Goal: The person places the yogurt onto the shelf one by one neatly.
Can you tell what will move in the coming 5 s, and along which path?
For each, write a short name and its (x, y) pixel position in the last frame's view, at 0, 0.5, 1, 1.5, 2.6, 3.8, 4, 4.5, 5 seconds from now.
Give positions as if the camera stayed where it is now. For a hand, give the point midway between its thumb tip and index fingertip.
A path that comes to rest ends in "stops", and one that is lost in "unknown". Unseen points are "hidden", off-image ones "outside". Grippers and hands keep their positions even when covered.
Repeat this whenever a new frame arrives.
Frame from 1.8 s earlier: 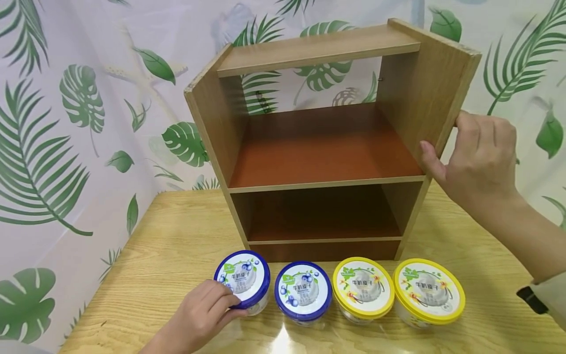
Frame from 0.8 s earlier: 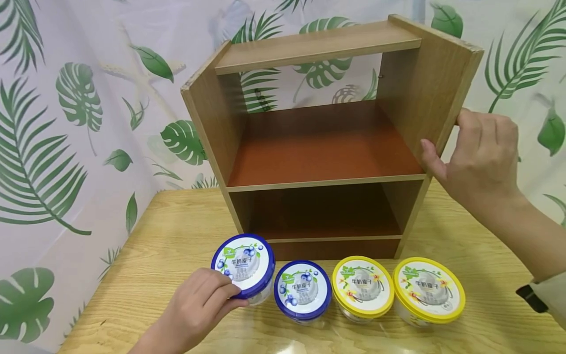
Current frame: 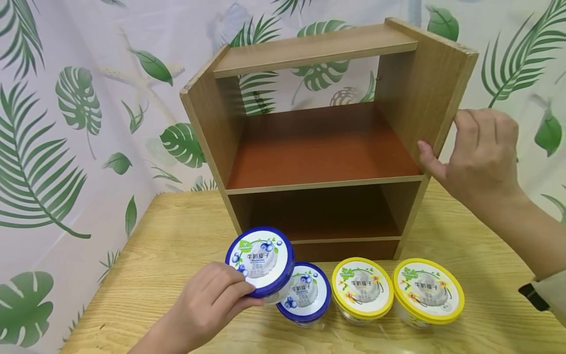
yogurt tub with blue lid: (262, 265) (277, 262) (308, 256) (336, 247) (361, 204) (367, 154) (368, 150) (373, 142) (376, 139)
left hand: (268, 287) (284, 283) (311, 278) (336, 269) (356, 225) (368, 160) (372, 154) (378, 145) (383, 141)

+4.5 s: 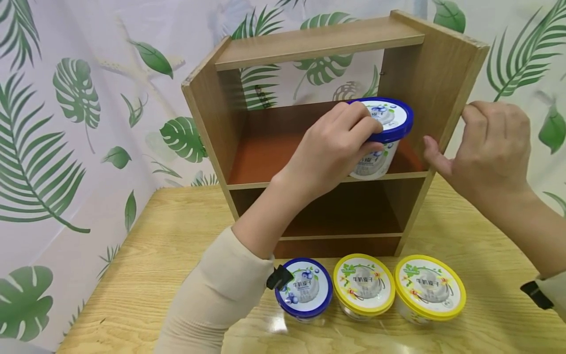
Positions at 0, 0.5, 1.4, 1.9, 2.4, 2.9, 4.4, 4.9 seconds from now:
yogurt tub with blue lid: (378, 137) (381, 134) (382, 125) (379, 123) (378, 122) (372, 122) stops
left hand: (383, 140) (387, 136) (392, 125) (391, 121) (398, 121) (404, 128) (379, 172) (371, 198)

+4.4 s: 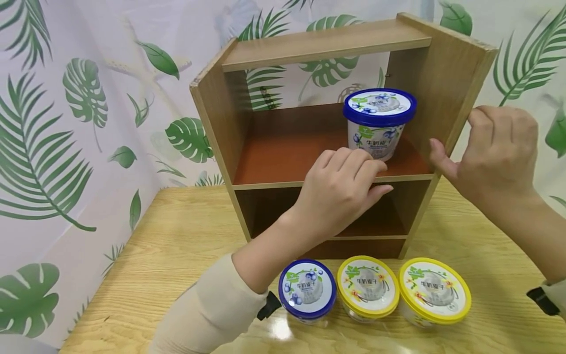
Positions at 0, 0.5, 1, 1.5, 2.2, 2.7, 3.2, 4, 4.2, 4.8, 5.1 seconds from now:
left hand: (385, 174) (376, 200) (359, 224) (341, 246) (316, 267) (311, 284) (307, 298) stops

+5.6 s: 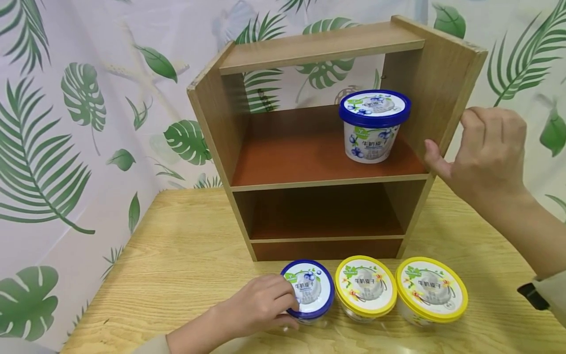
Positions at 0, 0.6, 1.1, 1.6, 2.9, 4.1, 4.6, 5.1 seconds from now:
yogurt tub with blue lid: (306, 291) (306, 291) (304, 286) (302, 283) (301, 274) (304, 265) (306, 261) (302, 253)
left hand: (305, 306) (305, 304) (304, 299) (303, 294) (302, 286) (301, 279) (303, 275) (299, 270)

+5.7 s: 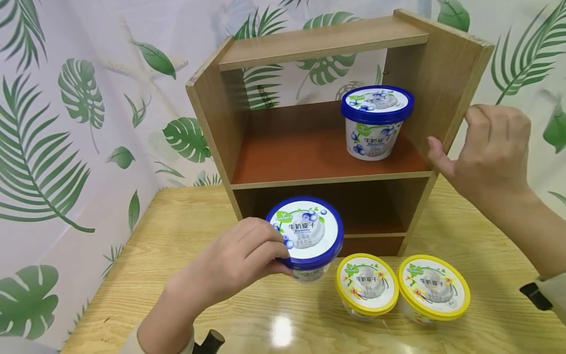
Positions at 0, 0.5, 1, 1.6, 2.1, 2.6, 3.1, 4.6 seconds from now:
yogurt tub with blue lid: (304, 238) (302, 221) (295, 211) (290, 186) (288, 175) (289, 166) (288, 162) (284, 145)
left hand: (299, 256) (294, 241) (285, 233) (277, 202) (279, 189) (280, 180) (281, 175) (274, 150)

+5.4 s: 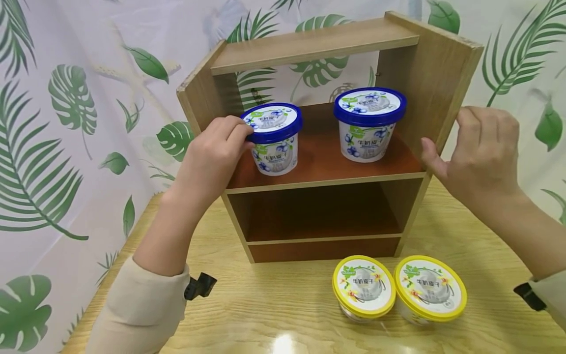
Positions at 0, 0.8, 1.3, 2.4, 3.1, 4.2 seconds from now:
left hand: (262, 140) (263, 140) (268, 147) (294, 173) (321, 198) (356, 242)

